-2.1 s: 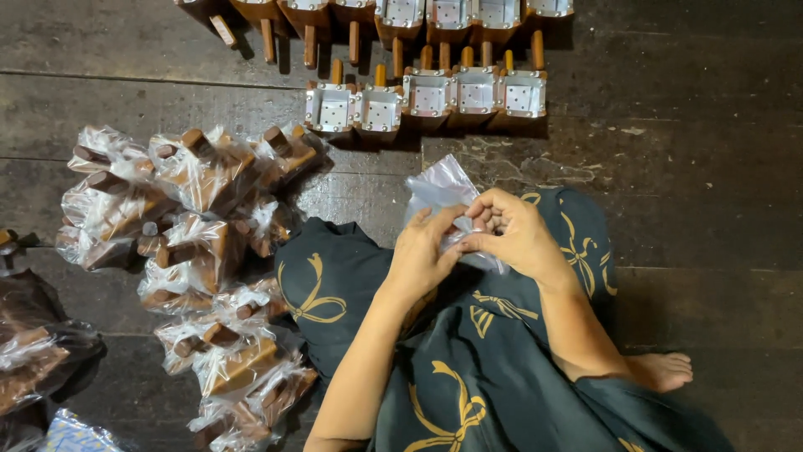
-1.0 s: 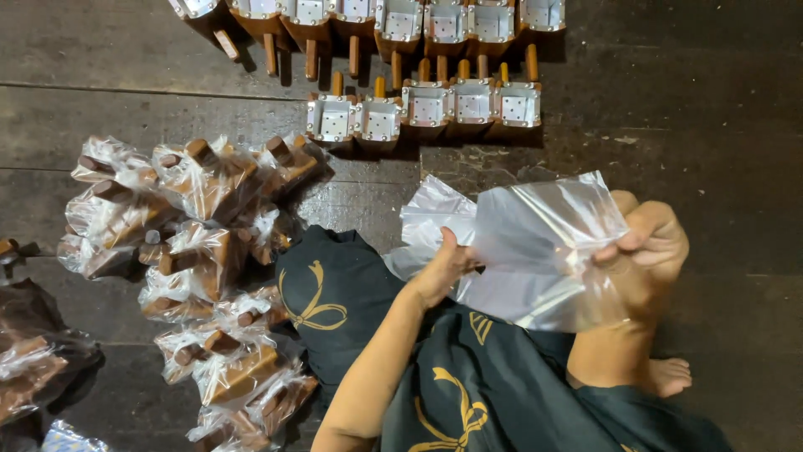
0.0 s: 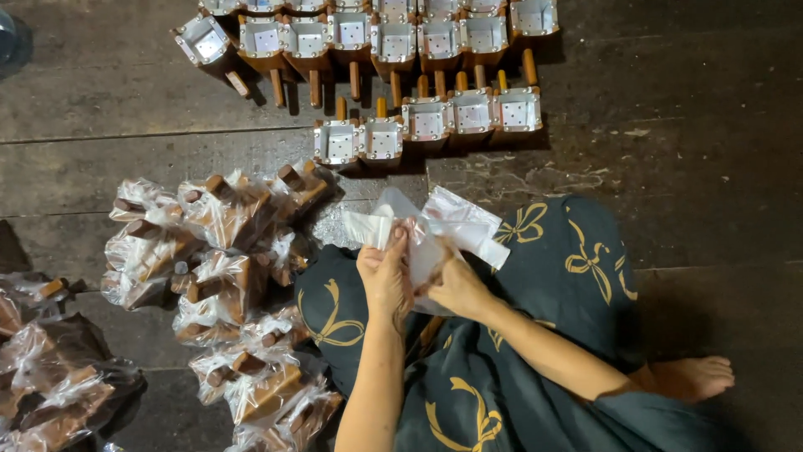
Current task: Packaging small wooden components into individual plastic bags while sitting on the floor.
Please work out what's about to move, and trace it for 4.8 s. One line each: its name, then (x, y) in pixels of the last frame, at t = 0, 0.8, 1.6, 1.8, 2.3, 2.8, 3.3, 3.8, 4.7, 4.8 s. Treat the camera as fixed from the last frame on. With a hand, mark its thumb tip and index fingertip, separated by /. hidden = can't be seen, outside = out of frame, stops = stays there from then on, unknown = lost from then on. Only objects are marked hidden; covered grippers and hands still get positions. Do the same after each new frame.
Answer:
wooden block with metal top and handle: (517, 113) (517, 113) (517, 113) (517, 113) (517, 113) (518, 131) (495, 192) (493, 207) (407, 263) (409, 271)
clear plastic bag: (399, 239) (394, 245) (390, 212) (402, 230) (414, 217) (436, 243) (435, 246) (420, 243) (373, 260) (371, 261)
left hand: (407, 228)/(400, 228) (420, 252)/(401, 243) (382, 234)/(390, 226) (342, 243)/(346, 230) (380, 265)/(380, 261) (400, 254)/(401, 258) (375, 260)/(381, 257) (385, 263)/(388, 266) (342, 277)/(352, 281) (341, 278)/(349, 279)
right hand: (425, 290)/(433, 239) (417, 245)/(423, 245) (418, 222)/(418, 226) (452, 208)/(445, 215) (490, 171)/(496, 176) (513, 154)/(522, 153) (534, 161)/(517, 142) (519, 205)/(512, 187) (449, 250)/(439, 242) (450, 261)/(428, 248)

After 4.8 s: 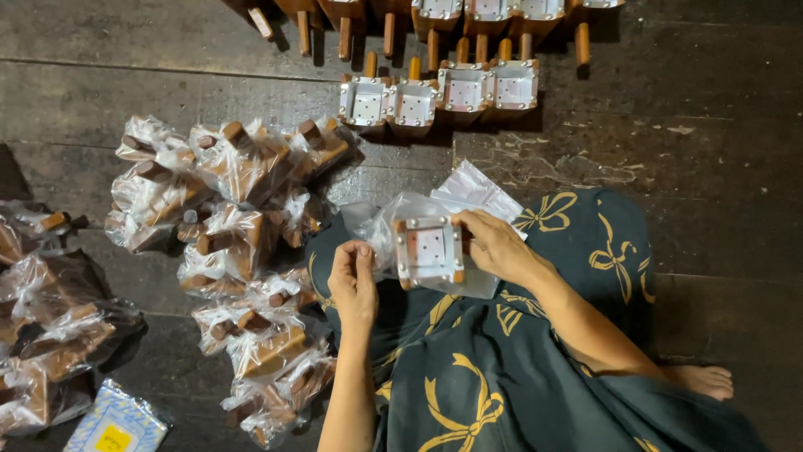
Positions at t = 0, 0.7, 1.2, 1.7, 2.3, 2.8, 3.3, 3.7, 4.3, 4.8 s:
wooden block with metal top and handle: (429, 249) (421, 239) (454, 220) (461, 212) (469, 213) (490, 213) (477, 218) (471, 221) stops
clear plastic bag: (391, 234) (386, 230) (438, 217) (451, 220) (461, 219) (485, 217) (470, 221) (462, 224) stops
left hand: (359, 247)/(367, 250) (377, 253)/(386, 261) (422, 224)/(431, 228) (415, 231)/(407, 212) (447, 218)/(448, 228) (462, 216)/(455, 218) (438, 191)/(443, 192) (464, 199)/(463, 182) (450, 203)/(437, 180) (437, 194)/(442, 177)
right hand: (473, 242)/(452, 226) (460, 231)/(445, 214) (468, 218)/(468, 218) (507, 228)/(513, 230) (477, 232)/(495, 232) (542, 180)/(526, 177) (499, 197)/(500, 192) (464, 177)/(458, 183) (465, 187)/(462, 184) (466, 203)/(458, 197)

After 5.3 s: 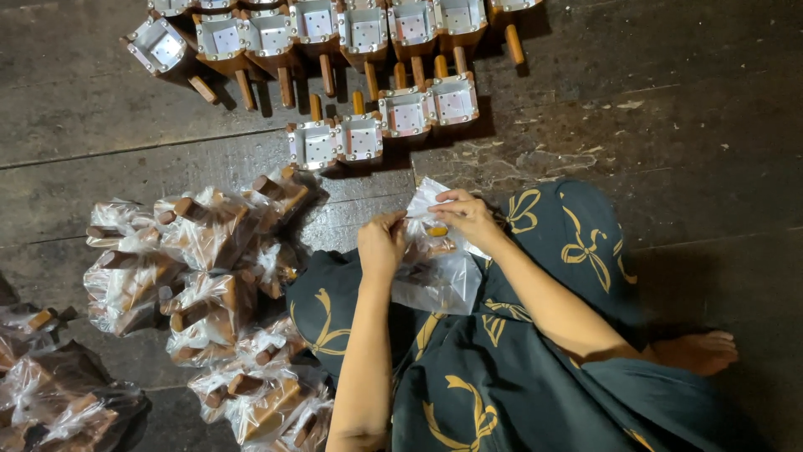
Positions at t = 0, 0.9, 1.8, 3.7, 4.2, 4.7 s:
wooden block with metal top and handle: (429, 242) (428, 237) (431, 236) (413, 245) (225, 382) (158, 411)
clear plastic bag: (427, 245) (426, 239) (427, 238) (408, 250) (219, 383) (154, 411)
left hand: (400, 222)/(405, 215) (398, 225)/(405, 227) (416, 213)/(403, 189) (422, 232)/(420, 225) (220, 403)/(214, 398) (131, 412)/(129, 402)
right hand: (436, 217)/(432, 210) (438, 196)/(438, 196) (423, 198)/(419, 185) unknown

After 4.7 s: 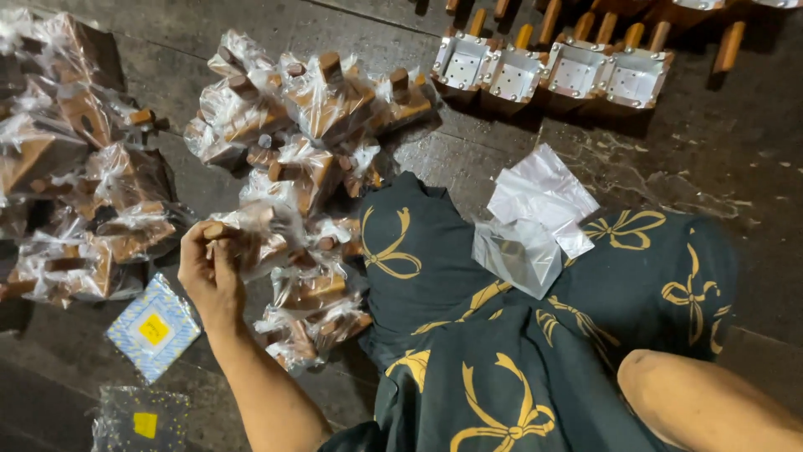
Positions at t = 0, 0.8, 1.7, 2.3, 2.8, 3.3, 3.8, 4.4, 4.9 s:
wooden block with metal top and handle: (251, 245) (275, 231) stops
clear plastic bag: (253, 242) (276, 234) stops
clear plastic bag: hidden hidden hidden (582, 222) (595, 220) (713, 224) (603, 208) (530, 180) (478, 174)
pack of plastic bags: (542, 198) (546, 200) (582, 227) (582, 232) (590, 204) (534, 208) (535, 224) (609, 244) (593, 198)
left hand: (215, 234)/(214, 225) (255, 210)/(235, 192) (565, 254)/(545, 176) (557, 249)/(529, 246) (592, 245)/(594, 210) (519, 271)/(524, 260) (526, 227)/(517, 213) (510, 182)/(494, 198) (486, 192)/(471, 193)
right hand: outside/(751, 444) (575, 183)/(585, 171) (577, 235)/(572, 217) (591, 239)/(605, 197) (612, 217)/(619, 227) outside (747, 206)/(751, 175) (507, 244)/(578, 201) (545, 229)/(548, 210)

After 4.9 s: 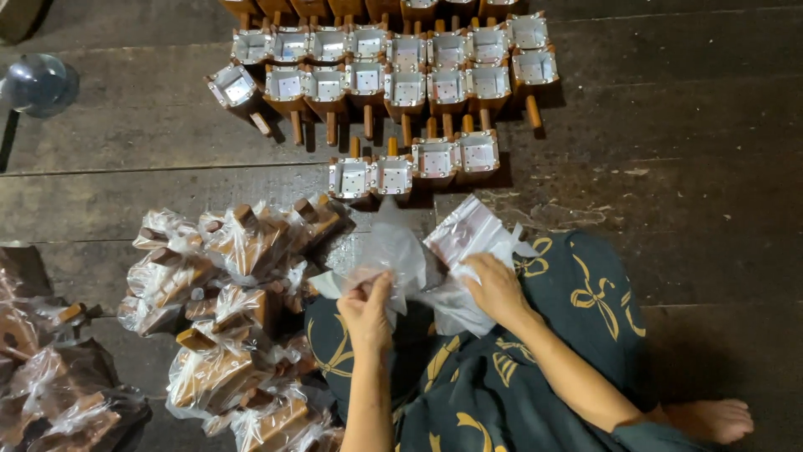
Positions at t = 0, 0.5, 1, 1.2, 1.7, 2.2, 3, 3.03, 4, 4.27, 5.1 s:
wooden block with metal top and handle: (478, 154) (478, 154) (478, 154) (478, 154) (478, 154) (479, 171) (459, 226) (460, 224) (417, 288) (415, 284) (433, 266)
clear plastic bag: (380, 257) (403, 281) (421, 269) (418, 249) (441, 290) (460, 315) (433, 309) (432, 309) (390, 291) (380, 283) (425, 269)
pack of plastic bags: (474, 245) (485, 233) stops
left hand: (391, 269)/(381, 274) (413, 278)/(397, 279) (382, 271)/(381, 268) (410, 271)/(409, 269) (389, 306)/(380, 297) (417, 303)/(411, 300) (389, 301)/(394, 287) (387, 298)/(393, 285) (371, 291)/(372, 269) (386, 285)/(387, 262) (390, 290)/(394, 276)
right hand: (465, 280)/(461, 263) (428, 275)/(431, 277) (434, 276)/(454, 261) (433, 269)/(432, 271) (483, 206)/(483, 188) (495, 186)/(480, 176) (492, 227)/(495, 235) (494, 228)/(495, 234) (455, 289)/(463, 295) (451, 285)/(457, 290) (447, 272)/(459, 253)

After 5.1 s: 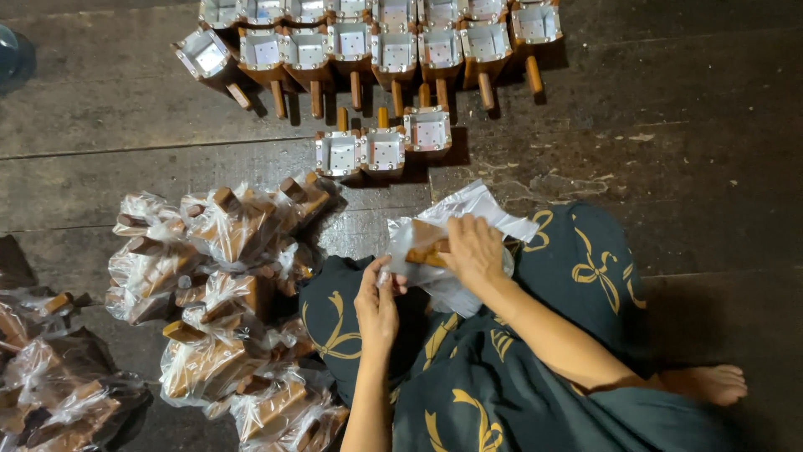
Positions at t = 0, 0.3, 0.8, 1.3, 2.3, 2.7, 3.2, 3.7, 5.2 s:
wooden block with metal top and handle: (429, 247) (441, 249) (449, 243) (454, 249) (448, 249) (444, 250) (445, 252) (444, 254) (437, 249)
clear plastic bag: (420, 250) (438, 248) (456, 247) (457, 254) (447, 250) (440, 247) stops
left hand: (384, 274)/(388, 259) (466, 264)/(441, 234) (431, 261)/(414, 229) (431, 255)/(427, 262) (434, 237)/(429, 223) (428, 237)/(416, 218) (425, 234)/(416, 219) (433, 240)/(425, 221) (393, 246)/(395, 241)
right hand: (444, 251)/(455, 231) (484, 258)/(486, 260) (489, 243)/(498, 251) (494, 217)/(490, 217) (429, 229)/(428, 223) (445, 212)/(438, 207) (438, 239)/(439, 238) (440, 233)/(426, 229) (482, 242)/(477, 241)

